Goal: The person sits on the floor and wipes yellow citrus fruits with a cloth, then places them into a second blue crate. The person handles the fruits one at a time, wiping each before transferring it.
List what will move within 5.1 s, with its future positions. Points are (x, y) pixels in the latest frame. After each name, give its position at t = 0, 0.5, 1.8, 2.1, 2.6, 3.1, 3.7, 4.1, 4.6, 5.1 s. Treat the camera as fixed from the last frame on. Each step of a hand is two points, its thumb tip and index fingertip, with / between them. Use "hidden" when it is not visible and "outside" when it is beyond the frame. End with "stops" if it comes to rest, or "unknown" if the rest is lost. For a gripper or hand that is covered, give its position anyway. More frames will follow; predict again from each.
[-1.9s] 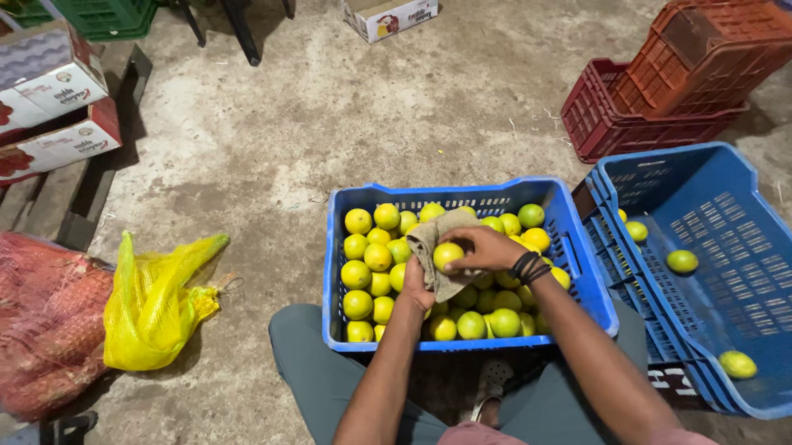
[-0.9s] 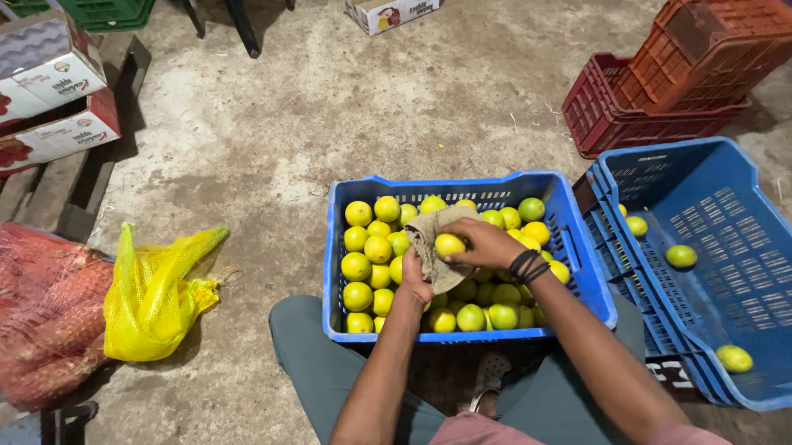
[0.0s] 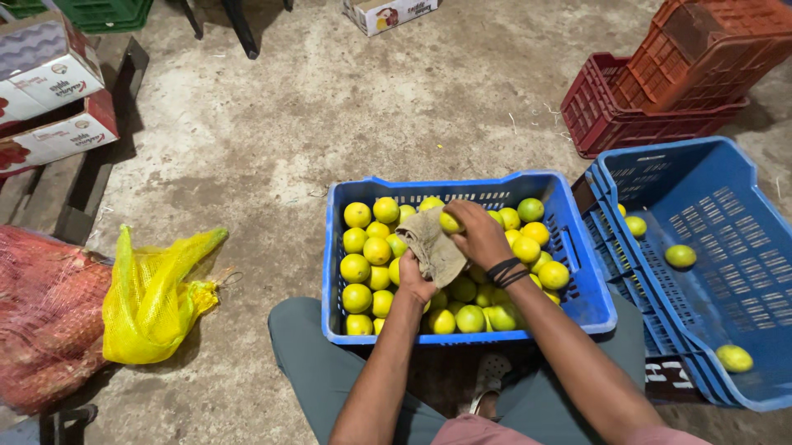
yellow citrus fruit: (452, 221) (442, 257) (450, 239) (446, 254) (450, 253) (456, 243) (451, 234) (450, 256) (466, 265) (694, 244)
right hand: (449, 236)/(447, 207) (449, 272)/(432, 242) (445, 254)/(439, 221) (439, 265)/(434, 236) (452, 269)/(440, 234) (456, 258)/(445, 226) (446, 253)/(433, 217) (448, 271)/(437, 238) (461, 279)/(450, 247) (679, 242)/(704, 227)

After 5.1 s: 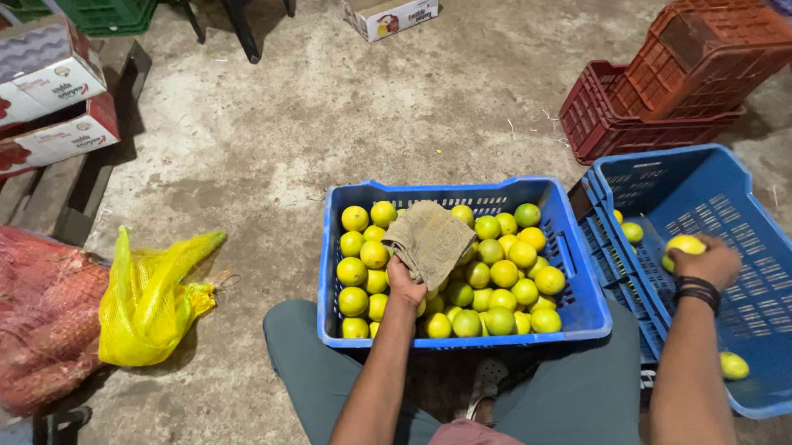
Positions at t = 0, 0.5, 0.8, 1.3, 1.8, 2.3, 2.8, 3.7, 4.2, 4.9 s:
beige wiping cloth: (428, 241) (419, 237) (423, 239) (424, 239) (412, 236) (417, 245) (418, 243) (425, 240) stops
yellow citrus fruit: (684, 248) (695, 291) stops
yellow citrus fruit: (491, 251) (491, 251) (479, 249) (486, 246) (420, 237) (434, 236) (431, 244) (439, 249) (434, 250) (445, 244)
left hand: (403, 243)/(421, 228) (380, 241)/(404, 220) (385, 240)/(408, 222) (386, 238)/(412, 221) (396, 237)/(415, 224) (398, 239)/(420, 224) stops
right hand: (673, 247)/(697, 233) (482, 262)/(486, 241) (482, 259)/(477, 239) (482, 255)/(478, 231) (422, 258)/(416, 225) (435, 237)/(440, 216) (430, 244)/(440, 227) (437, 262)/(446, 230) (441, 258)/(445, 233) (442, 255)/(456, 223)

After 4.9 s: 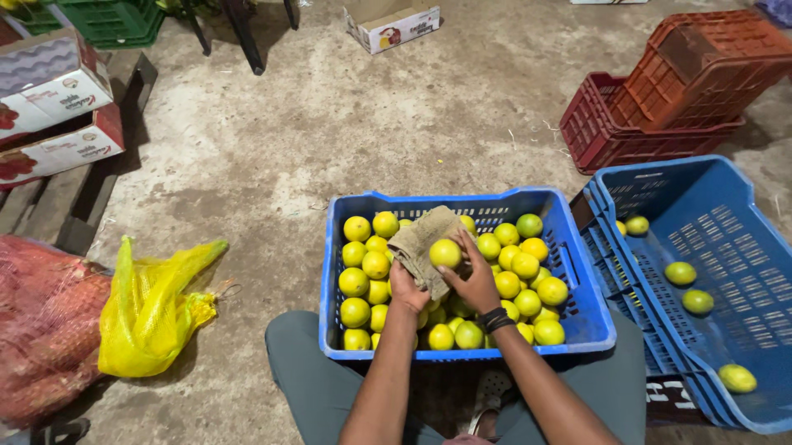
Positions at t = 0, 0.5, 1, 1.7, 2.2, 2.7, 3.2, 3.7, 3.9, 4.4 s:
yellow citrus fruit: (445, 255) (433, 249) (432, 246) (442, 239) (437, 245) (429, 253) (429, 253) (438, 236) (430, 252) (435, 254)
right hand: (442, 265)/(456, 233) (439, 245)/(449, 227) (433, 248)/(443, 227) (432, 259)/(443, 225) (433, 259)/(440, 224) (430, 273)/(431, 235) (429, 266)/(432, 237) (428, 251)/(440, 225) (424, 260)/(430, 237) (434, 264)/(437, 238)

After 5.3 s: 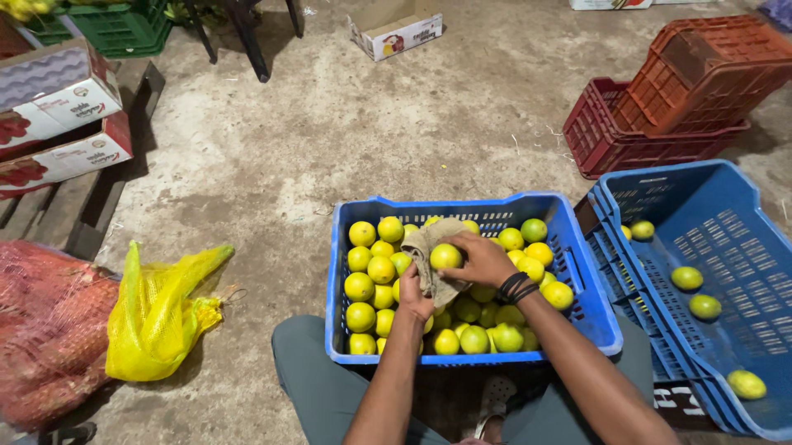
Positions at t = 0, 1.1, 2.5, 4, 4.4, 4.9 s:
yellow citrus fruit: (445, 258) (449, 246) (455, 268) (718, 376) stops
yellow-green citrus fruit: hidden hidden hidden (484, 289) (501, 238) (438, 266)
left hand: (417, 256)/(438, 248) (418, 254)/(442, 246) (417, 254)/(440, 243) (399, 256)/(419, 239) (401, 255)/(421, 238) (411, 256)/(433, 245)
right hand: (441, 271)/(443, 238) (447, 268)/(445, 235) (455, 286)/(447, 255) (475, 300)/(484, 274) (489, 249)/(503, 223) (431, 280)/(443, 253)

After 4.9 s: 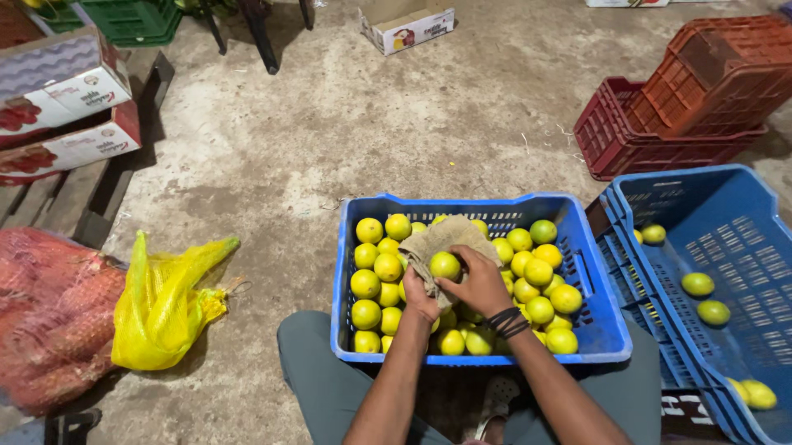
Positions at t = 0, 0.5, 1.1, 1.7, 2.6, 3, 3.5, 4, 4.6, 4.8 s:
yellow-green citrus fruit: (445, 266) (450, 253) (446, 262) (444, 267) (454, 274) (448, 267) (446, 253) (457, 253) (454, 245) (453, 264)
right hand: (438, 280)/(450, 252) (447, 268)/(451, 237) (442, 277)/(450, 255) (441, 278)/(450, 257) (448, 293)/(446, 262) (444, 285)/(438, 258) (443, 272)/(439, 237) (451, 271)/(455, 240) (448, 266)/(455, 230) (449, 285)/(446, 253)

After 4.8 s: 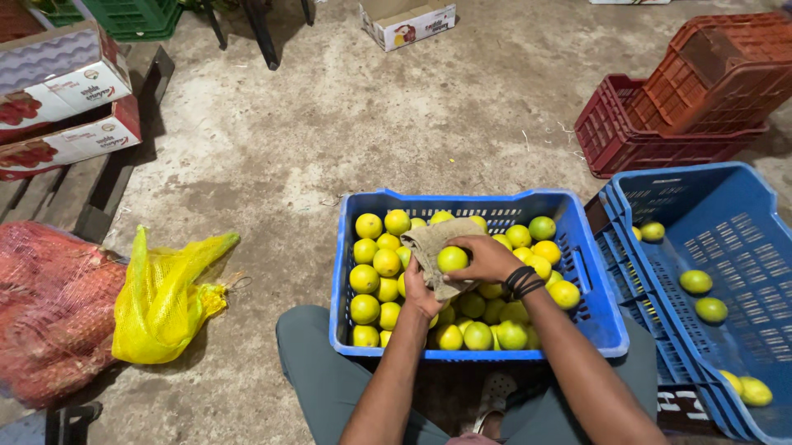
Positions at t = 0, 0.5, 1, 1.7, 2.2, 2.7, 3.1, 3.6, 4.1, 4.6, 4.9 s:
yellow-green citrus fruit: (453, 260) (452, 259) (451, 258) (452, 244) (453, 257) (448, 261) (448, 261) (450, 254) (452, 252) (453, 243) (453, 249)
right hand: (448, 281)/(445, 249) (451, 277)/(443, 249) (449, 279)/(443, 245) (446, 265)/(446, 231) (452, 270)/(444, 245) (449, 278)/(440, 248) (438, 277)/(437, 243) (442, 269)/(451, 238) (448, 269)/(450, 237) (451, 260)/(453, 229) (449, 265)/(458, 239)

